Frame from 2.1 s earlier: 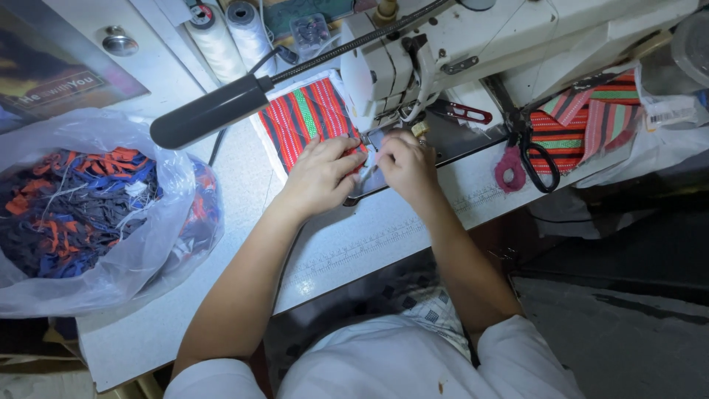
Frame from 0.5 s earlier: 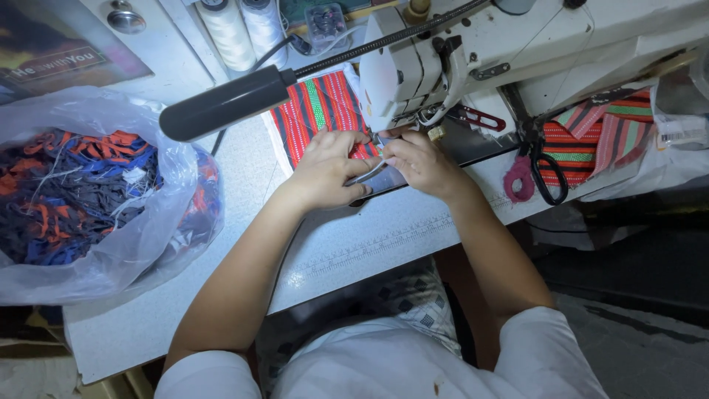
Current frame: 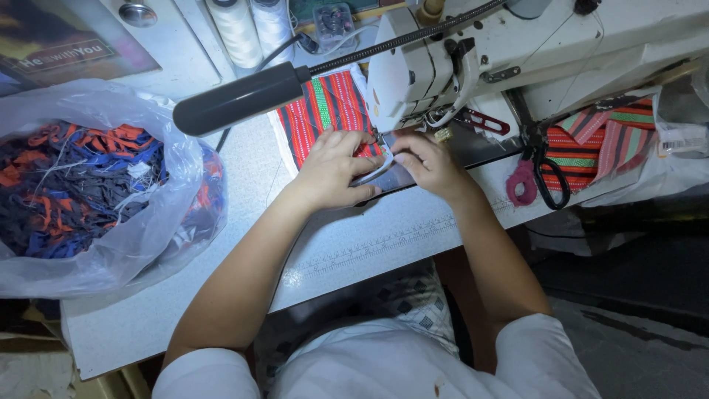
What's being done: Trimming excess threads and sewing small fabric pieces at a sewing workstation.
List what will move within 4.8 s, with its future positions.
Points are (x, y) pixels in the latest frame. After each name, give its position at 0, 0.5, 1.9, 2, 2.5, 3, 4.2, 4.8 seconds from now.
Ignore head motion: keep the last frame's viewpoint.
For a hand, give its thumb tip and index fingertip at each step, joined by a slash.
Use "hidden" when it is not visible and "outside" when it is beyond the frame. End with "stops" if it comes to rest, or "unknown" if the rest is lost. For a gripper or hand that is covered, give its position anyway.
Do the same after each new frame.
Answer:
left hand: (375, 192)/(378, 164) (377, 188)/(379, 155) (375, 163)/(375, 161) (375, 164)/(375, 161) (379, 159)/(376, 158) (375, 150)/(373, 155) (369, 167)/(373, 157) (368, 171)/(375, 160)
right hand: (396, 155)/(390, 151) (391, 156)/(395, 155) (396, 151)/(392, 143) (393, 159)/(386, 146) (387, 144)/(384, 140) (384, 143)/(384, 137) (395, 160)/(395, 161) (406, 153)/(401, 149)

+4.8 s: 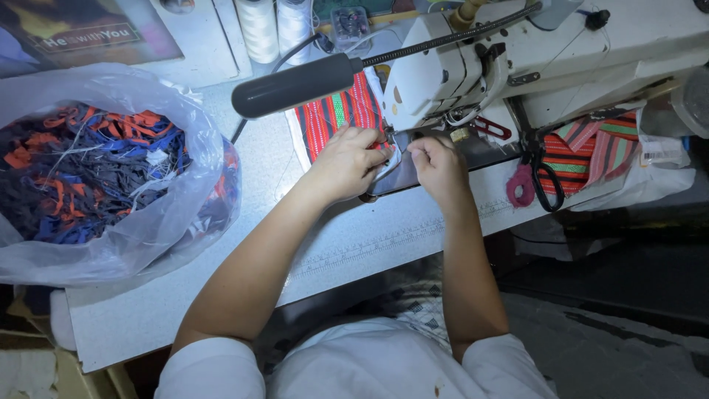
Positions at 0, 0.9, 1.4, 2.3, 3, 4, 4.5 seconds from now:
left hand: (380, 169)/(387, 158) (375, 178)/(383, 165) (379, 177)/(386, 158) (381, 180)/(386, 162) (383, 178)/(386, 160) (379, 164)/(386, 142) (351, 141)/(361, 126)
right hand: (417, 153)/(412, 149) (399, 159)/(399, 157) (400, 169)/(396, 166) (421, 173)/(400, 169) (422, 171)/(399, 165) (414, 166)/(397, 155) (420, 154)/(414, 132)

